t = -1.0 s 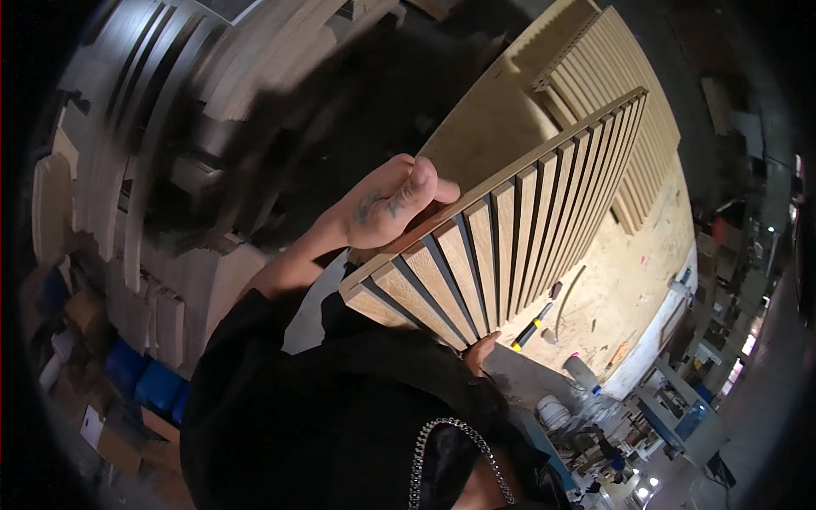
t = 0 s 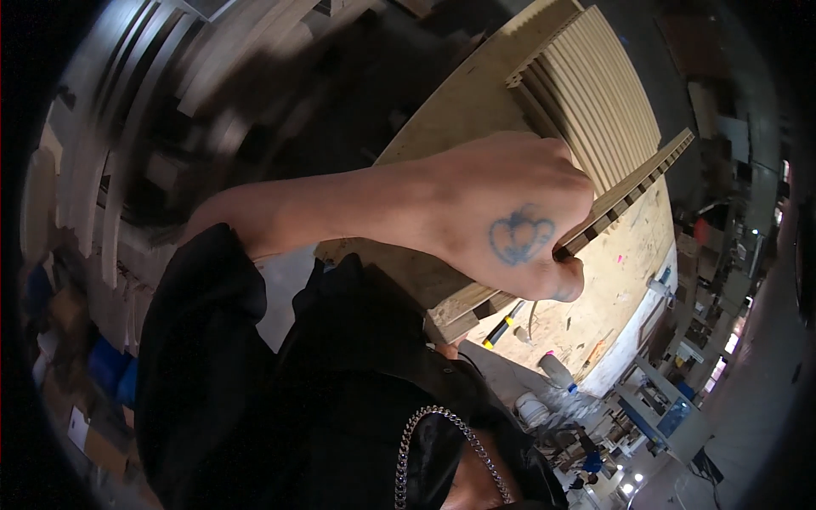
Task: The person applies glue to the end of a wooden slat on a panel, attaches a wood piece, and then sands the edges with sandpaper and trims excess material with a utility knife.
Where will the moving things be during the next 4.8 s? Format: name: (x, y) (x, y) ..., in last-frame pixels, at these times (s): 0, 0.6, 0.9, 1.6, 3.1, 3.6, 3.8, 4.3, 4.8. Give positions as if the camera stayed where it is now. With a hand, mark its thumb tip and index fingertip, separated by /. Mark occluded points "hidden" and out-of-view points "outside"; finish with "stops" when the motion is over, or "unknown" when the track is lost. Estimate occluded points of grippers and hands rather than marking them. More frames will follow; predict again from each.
slatted wooden panel: (587, 232) (546, 236) (580, 171) (603, 127) (607, 148) stops
yellow and black utility knife: (502, 326) (502, 326) hidden hidden (479, 315) (498, 358) (506, 356) (524, 349) (524, 349)
left hand: (562, 269)/(519, 244) (561, 261)/(535, 233) (536, 84)/(502, 86) (535, 40)/(507, 43) (430, 309)/(424, 298) (430, 317)/(422, 311) (454, 315)/(448, 309) (496, 299)/(501, 294) (532, 321)/(535, 313)
right hand: (474, 315)/(462, 304) (469, 311)/(459, 306) (542, 306)/(520, 307) (632, 218)/(616, 225) (459, 320)/(474, 317) (484, 364)/(493, 357) (496, 357)/(502, 356) (484, 356)/(489, 356) (399, 407)/(396, 403)

